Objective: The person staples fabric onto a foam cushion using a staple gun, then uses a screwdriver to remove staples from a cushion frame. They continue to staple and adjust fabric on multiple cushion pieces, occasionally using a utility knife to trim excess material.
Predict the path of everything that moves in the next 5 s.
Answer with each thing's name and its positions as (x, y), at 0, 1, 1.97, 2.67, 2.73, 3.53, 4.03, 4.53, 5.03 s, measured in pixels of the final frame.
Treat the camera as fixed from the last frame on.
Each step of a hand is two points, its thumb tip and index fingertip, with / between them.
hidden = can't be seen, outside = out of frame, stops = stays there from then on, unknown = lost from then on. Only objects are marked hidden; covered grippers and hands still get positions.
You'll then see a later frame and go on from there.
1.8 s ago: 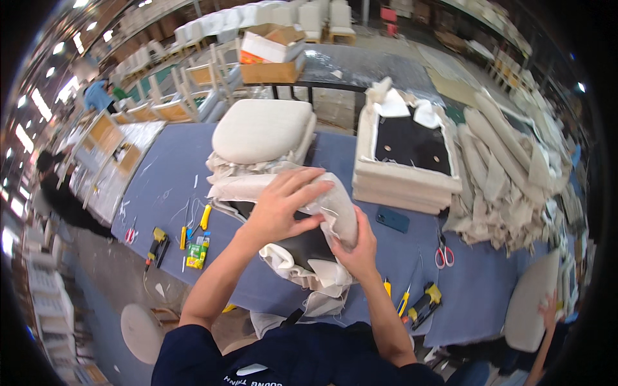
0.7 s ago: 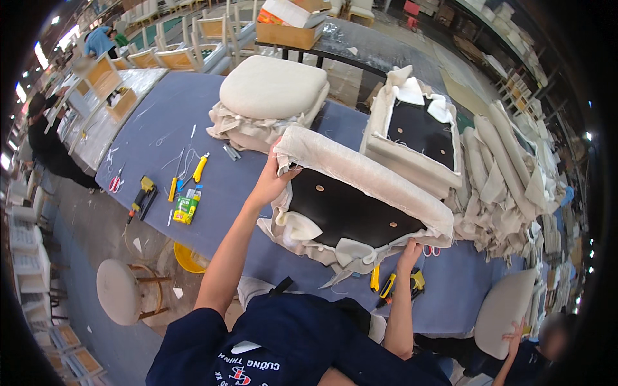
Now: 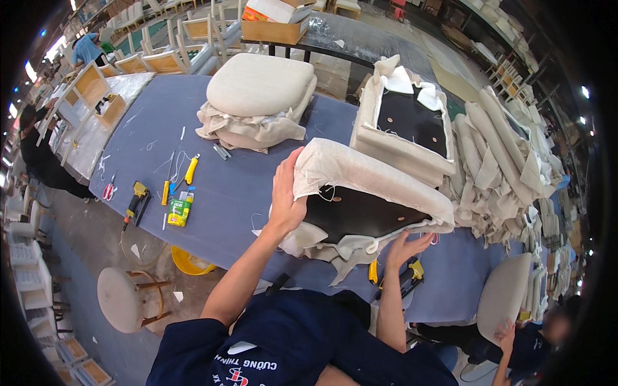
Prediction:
beige fabric-covered seat cushion with black underside: (365, 203) (383, 221) (392, 228) (375, 202) (377, 199) (359, 191) (361, 197) (380, 207) (393, 208)
long screwdriver with yellow and blue handle: (408, 267) (408, 267) (408, 267) (408, 267) (408, 267) (408, 267) (407, 260) (388, 259) (395, 250)
left hand: (311, 179)/(302, 149) (363, 210)/(366, 182) (381, 222)/(384, 200) (398, 204)/(405, 189) (397, 204)/(406, 189) (325, 170)/(306, 128) (359, 181)/(347, 167) (369, 171)/(356, 181) (390, 192)/(373, 196)
right hand: (408, 229)/(428, 225) (369, 196)/(382, 169) (389, 215)/(402, 198) (396, 203)/(415, 201) (395, 203)/(415, 200) (384, 264)/(395, 260) (402, 248)/(396, 252) (375, 268)/(377, 250) (383, 263)/(388, 243)

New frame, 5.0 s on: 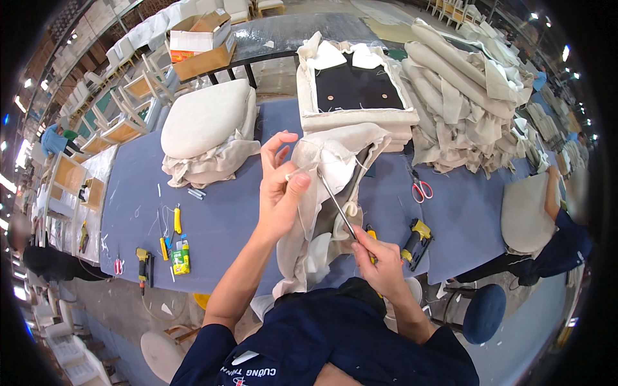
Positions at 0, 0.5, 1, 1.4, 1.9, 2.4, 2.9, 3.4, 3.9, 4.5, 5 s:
beige fabric-covered seat cushion with black underside: (326, 193) (339, 199) (361, 203) (365, 205) (367, 200) (367, 206) (361, 201) (320, 184) (322, 202) (325, 171) (288, 139)
long screwdriver with yellow and blue handle: (351, 232) (386, 253) (409, 261) (424, 254) (416, 250) (412, 255) (409, 258) (349, 264) stops
left hand: (311, 180)/(305, 189) (360, 186)/(376, 154) (389, 190)/(399, 158) (400, 194)/(408, 165) (399, 191)/(404, 162) (398, 200)/(405, 173) (378, 202)/(386, 175) (327, 191)/(286, 137) (331, 200)/(306, 161) (332, 155)/(329, 141) (308, 132)/(301, 126)
right hand: (356, 246)/(352, 224) (379, 249)/(378, 228) (400, 251)/(400, 229) (415, 254)/(413, 236) (407, 247)/(407, 233) (405, 255)/(404, 240) (411, 262)/(407, 255) (381, 218)/(396, 193) (328, 192)/(320, 161) (347, 169)/(357, 145) (306, 154)/(318, 137)

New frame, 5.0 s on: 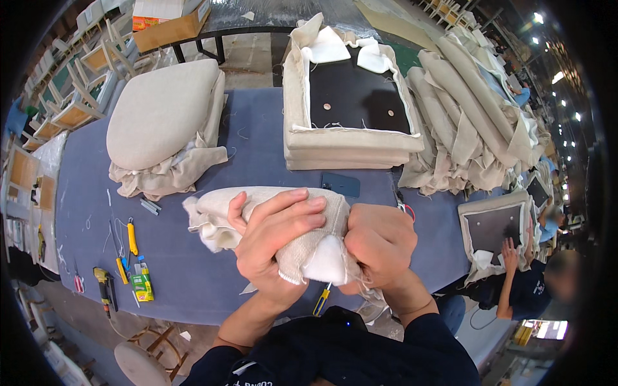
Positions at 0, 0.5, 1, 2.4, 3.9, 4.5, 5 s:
beige fabric-covered seat cushion with black underside: (295, 236) (235, 211) (211, 217) (314, 282) (346, 268) (351, 307) (369, 312)
left hand: (329, 230)/(318, 216) (284, 217)/(278, 204) (238, 225)/(244, 192) (388, 283)/(383, 254) (336, 247)/(322, 211) (404, 298)/(407, 274) (414, 308)/(418, 284)
right hand: (323, 263)/(346, 245) (283, 248)/(307, 231) (252, 221)/(272, 205) (375, 293)/(361, 294) (352, 284)/(352, 283) (341, 279)/(345, 278) (431, 299)/(423, 302)

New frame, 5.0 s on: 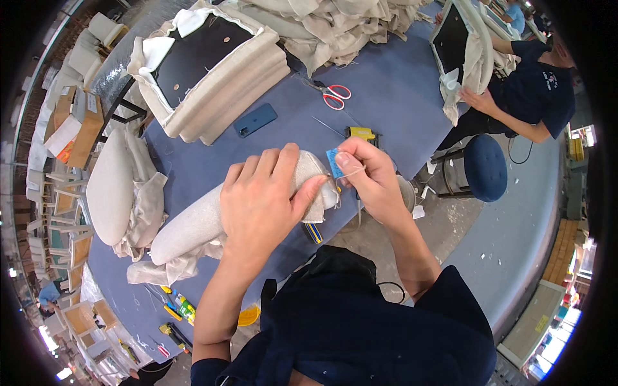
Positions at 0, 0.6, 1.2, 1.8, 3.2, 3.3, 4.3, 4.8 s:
beige fabric-covered seat cushion with black underside: (237, 217) (237, 218) (241, 218) (219, 186) (220, 186) (217, 185) (172, 239) (164, 262)
yellow and black staple gun: (362, 138) (362, 138) (362, 138) (365, 147) (342, 161) (338, 159) (340, 172) (340, 172)
small flat blue piece: (336, 162) (323, 166) (319, 164) hidden hidden hidden hidden hidden
left hand: (320, 181)/(292, 152) (321, 187)/(294, 158) (319, 188)/(290, 158) (305, 133)/(274, 110) (286, 130)/(264, 109) (283, 128)/(261, 107) (200, 248)/(156, 218) (130, 238)/(138, 235)
right hand: (338, 156)/(336, 166) (324, 160)/(325, 171) (322, 156)/(323, 168) (351, 155)/(368, 140) (341, 182)/(337, 145) (337, 181)/(334, 144) (244, 216)/(224, 180) (187, 254)/(165, 213)

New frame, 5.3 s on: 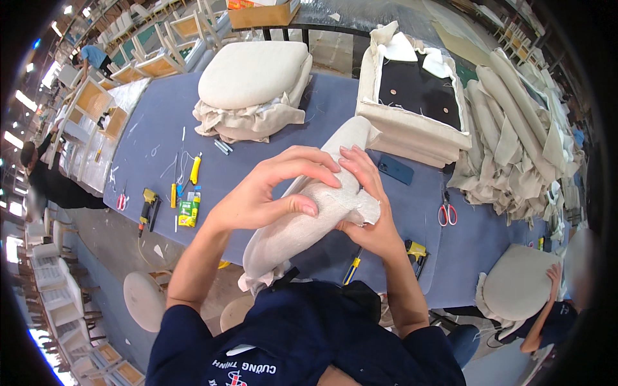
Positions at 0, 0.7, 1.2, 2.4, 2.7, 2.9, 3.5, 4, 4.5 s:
beige fabric-covered seat cushion with black underside: (309, 207) (328, 191) (285, 196) (342, 166) (342, 163) (339, 163) (318, 172) (258, 187) (199, 228)
long thin metal needle: hidden hidden hidden (393, 183) (389, 183) (387, 183) (351, 179) (328, 198) (310, 213)
left hand: (317, 216)/(327, 191) (296, 223)/(305, 186) (268, 172)/(240, 132) (379, 192)/(405, 165) (370, 197)/(398, 166) (369, 198)/(393, 167) (337, 177)/(343, 136) (266, 149)/(260, 133) (173, 218)/(156, 194)
right hand: (326, 225)/(339, 163) (379, 208)/(389, 189) (416, 218)/(421, 214) (391, 188)/(397, 194) (390, 182)/(387, 194) (385, 186)/(384, 192) (344, 189)/(350, 192) (263, 207)/(265, 191) (304, 194)/(301, 191)

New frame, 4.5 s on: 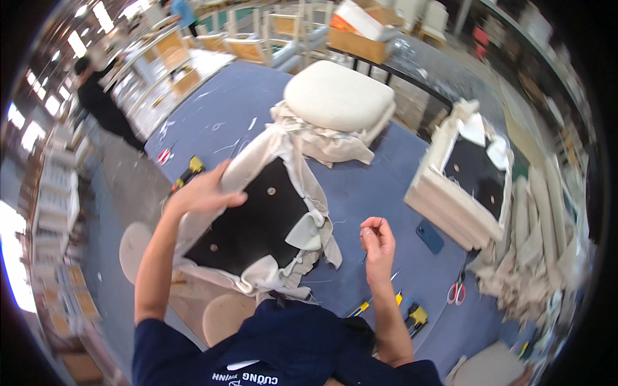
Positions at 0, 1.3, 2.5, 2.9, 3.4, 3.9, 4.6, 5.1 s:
beige fabric-covered seat cushion with black underside: (253, 217) (371, 230) (381, 219) (379, 229) (378, 240) (382, 246) (392, 244) (396, 243)
long screwdriver with yellow and blue handle: (368, 303) (368, 303) (382, 275) (388, 295) (404, 322) (390, 325) (397, 330) (393, 324)
long thin metal needle: (365, 249) (407, 276) (433, 282) (433, 282) hidden hidden hidden hidden
left hand: (236, 197)/(224, 165) (362, 217)/(387, 193) (403, 185)/(425, 175) (380, 224)/(407, 217) (378, 262)/(406, 257) (385, 273)/(415, 262) (397, 275)/(420, 233) (397, 267)/(423, 228)
right hand: (365, 230)/(363, 227) (401, 284)/(407, 286) (390, 270)/(399, 246) (390, 301)/(398, 272) (405, 335)/(415, 298) (388, 323)/(400, 298) (397, 331)/(406, 307) (395, 324)/(402, 299)

